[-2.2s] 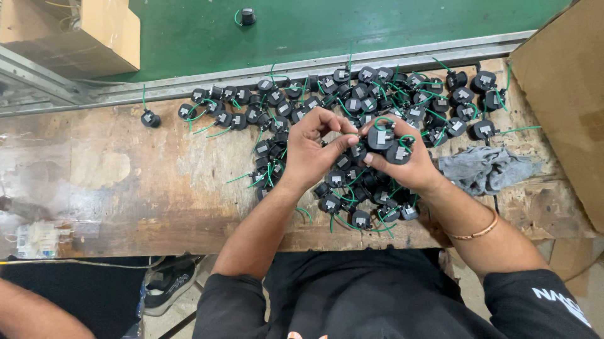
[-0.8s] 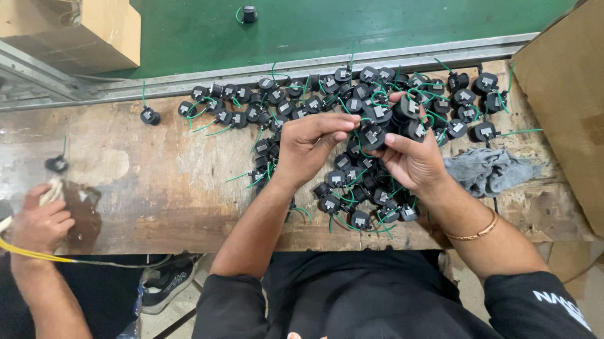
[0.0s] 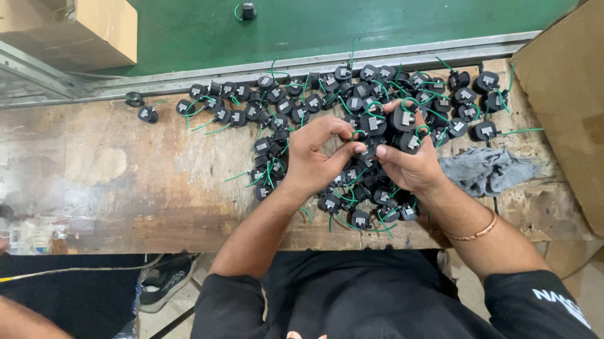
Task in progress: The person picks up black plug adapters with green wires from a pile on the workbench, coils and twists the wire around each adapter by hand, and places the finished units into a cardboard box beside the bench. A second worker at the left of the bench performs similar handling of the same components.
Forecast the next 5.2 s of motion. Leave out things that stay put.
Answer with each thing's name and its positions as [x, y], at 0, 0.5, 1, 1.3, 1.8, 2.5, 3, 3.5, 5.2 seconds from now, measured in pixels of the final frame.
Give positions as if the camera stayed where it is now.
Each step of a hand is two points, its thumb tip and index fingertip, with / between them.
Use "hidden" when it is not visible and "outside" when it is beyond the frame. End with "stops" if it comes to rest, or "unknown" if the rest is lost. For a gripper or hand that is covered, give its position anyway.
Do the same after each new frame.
bunch of black adapters with green wires: [389, 134] [399, 121] [429, 98] [429, 100] [434, 98] [434, 105] [436, 103] [365, 145] hidden
left hand: [361, 145]/[345, 137] [357, 158]/[348, 125] [341, 201]/[359, 160] [325, 142]/[336, 124] [368, 244]/[404, 214] [350, 176]/[359, 176] [346, 175]/[350, 169] [345, 139]/[341, 132] [382, 156]/[384, 140]
right hand: [379, 152]/[391, 108] [390, 143]/[413, 96] [419, 115]/[442, 75] [420, 120]/[445, 79] [425, 117]/[448, 76] [424, 122]/[447, 82] [438, 115]/[440, 78] [371, 160]/[354, 110] outside

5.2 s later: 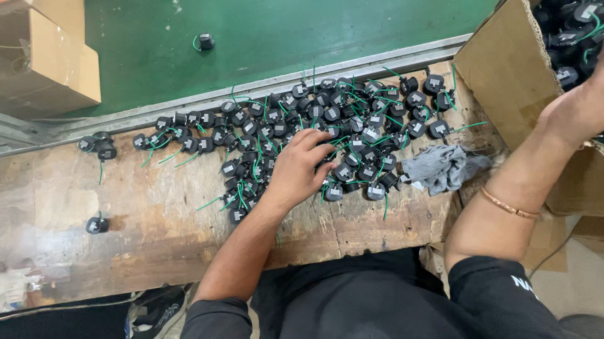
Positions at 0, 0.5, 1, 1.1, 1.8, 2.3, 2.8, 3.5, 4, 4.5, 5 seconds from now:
black adapter with green wire: hidden hidden hidden hidden [313, 162] [301, 170] [304, 166] [334, 166] hidden hidden hidden
left hand: [332, 166]/[331, 151] [329, 170]/[329, 156] [325, 180]/[324, 168] [324, 180]/[323, 169] [312, 165]/[309, 158] [287, 162]/[290, 155] [291, 170]/[287, 157] [307, 178]/[291, 165] [311, 163]/[306, 149] [307, 158]/[297, 154] [296, 169]/[299, 161]
right hand: [598, 34]/[593, 25] [585, 14]/[573, 4] [567, 28]/[570, 12] [569, 36]/[570, 25] [313, 158]/[321, 162] [305, 178]/[296, 150] [307, 175]/[305, 146] [337, 164]/[334, 148] [441, 76]/[452, 68] [328, 145]/[326, 114] [313, 186]/[306, 162]

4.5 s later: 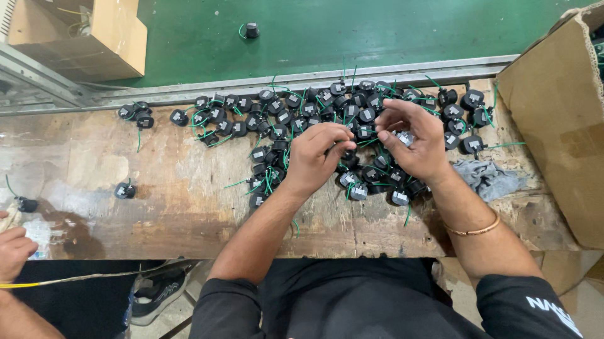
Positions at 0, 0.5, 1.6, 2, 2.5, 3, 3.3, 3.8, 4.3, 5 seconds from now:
black adapter with green wire: hidden [353, 161] [354, 153] [381, 131] [389, 127] [368, 150] hidden hidden hidden hidden
black adapter with green wire: hidden hidden hidden hidden [341, 168] [346, 170] [342, 179] [357, 152] [353, 155] [395, 123]
left hand: [354, 145]/[346, 140] [343, 154]/[350, 145] [349, 149]/[343, 145] [342, 160]/[332, 151] [345, 151]/[344, 149] [341, 151]/[347, 146] [338, 148]/[341, 142] [347, 153]/[346, 144] [353, 150]/[351, 138] [335, 159]/[351, 149]
right hand: [376, 136]/[380, 106] [352, 175]/[348, 151] [349, 154]/[350, 139] [364, 133]/[378, 116] [377, 125]/[375, 109] [352, 174]/[346, 131] [346, 197]/[334, 160] [350, 168]/[352, 140] [349, 164]/[351, 141] [378, 130]/[384, 103]

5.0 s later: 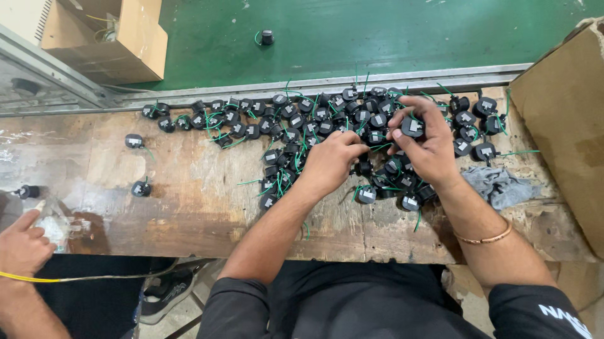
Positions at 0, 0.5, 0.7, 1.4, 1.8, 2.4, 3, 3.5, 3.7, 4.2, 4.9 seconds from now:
black adapter with green wire: [412, 126] [410, 133] [402, 136] hidden hidden hidden hidden hidden hidden hidden hidden
black adapter with green wire: hidden hidden [359, 158] [367, 165] [361, 161] [438, 126] [414, 148] [387, 171] [379, 172] [390, 162] [487, 133]
black adapter with green wire: hidden hidden hidden hidden hidden hidden [334, 145] [360, 165] [359, 166] [373, 154] [472, 113]
left hand: [350, 162]/[366, 152] [343, 159]/[349, 157] [357, 150]/[358, 143] [354, 149]/[355, 143] [365, 153]/[350, 148] [359, 161]/[357, 149] [352, 143]/[345, 111] [358, 156]/[348, 152] [358, 154]/[351, 150] [366, 163]/[362, 152] [354, 155]/[359, 141]
right hand: [395, 133]/[402, 106] [392, 130]/[389, 126] [380, 147]/[382, 128] [362, 180]/[365, 151] [363, 171]/[364, 146] [411, 129]/[427, 114] [380, 149]/[387, 128] [360, 180]/[362, 148] [357, 181]/[359, 153] [365, 166]/[371, 142] [447, 120]/[477, 103]

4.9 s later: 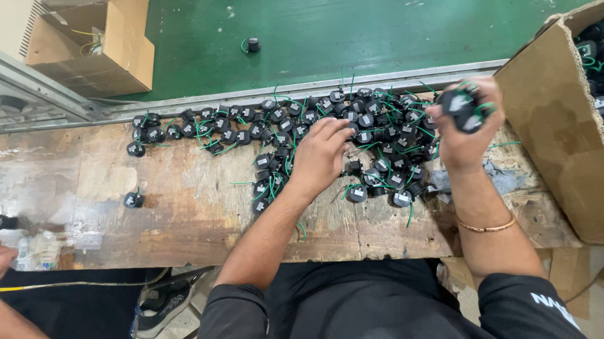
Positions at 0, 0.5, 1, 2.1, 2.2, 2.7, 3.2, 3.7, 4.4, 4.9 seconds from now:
black adapter with green wire: [470, 121] [432, 120] [375, 157] hidden hidden hidden hidden hidden hidden hidden
black adapter with green wire: [455, 102] [416, 111] [359, 149] hidden hidden hidden hidden hidden hidden hidden
black adapter with green wire: hidden [341, 152] [345, 167] [531, 68] [585, 68] hidden hidden hidden hidden hidden
left hand: [346, 150]/[349, 136] [340, 141]/[348, 132] [339, 147]/[336, 140] [353, 149]/[344, 137] [353, 148]/[346, 135] [358, 151]/[354, 137] [357, 163]/[358, 155] [346, 148]/[345, 146] [348, 158]/[349, 151] [357, 153]/[343, 148]
right hand: [432, 110]/[459, 92] [416, 121]/[410, 101] [359, 169]/[347, 140] [532, 87]/[543, 61] [584, 64]/[596, 45] [553, 71]/[563, 63] [382, 138]/[373, 136] [374, 137]/[370, 130] [369, 168]/[357, 143] [366, 163]/[364, 147]

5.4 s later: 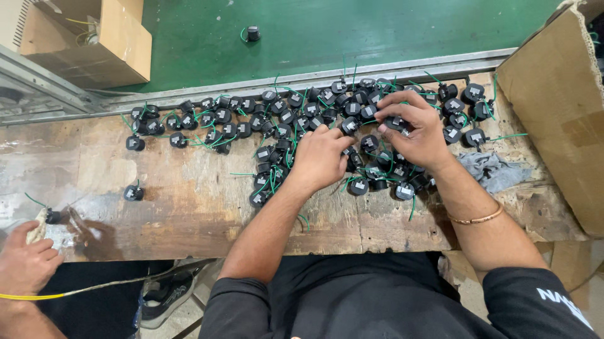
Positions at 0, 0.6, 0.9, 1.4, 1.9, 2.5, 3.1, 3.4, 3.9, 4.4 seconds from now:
black adapter with green wire: hidden [347, 148] [344, 131] [379, 137] [370, 146] [365, 144] [400, 113] [407, 109] hidden hidden
black adapter with green wire: hidden hidden hidden hidden hidden hidden hidden [332, 140] [359, 153] [363, 147]
left hand: [344, 158]/[349, 145] [348, 155]/[348, 141] [355, 136]/[347, 123] [354, 140]/[355, 128] [348, 138]/[356, 131] [357, 138]/[351, 132] [366, 157]/[367, 129] [352, 135]/[349, 124] [354, 137]/[359, 134] [362, 141]/[350, 136]
right hand: [382, 127]/[381, 112] [385, 126]/[382, 116] [377, 142]/[375, 118] [370, 156]/[369, 135] [367, 166]/[364, 139] [359, 155]/[363, 132] [387, 124]/[393, 93] [388, 118]/[385, 96] [361, 172]/[352, 145] [369, 156]/[365, 134]

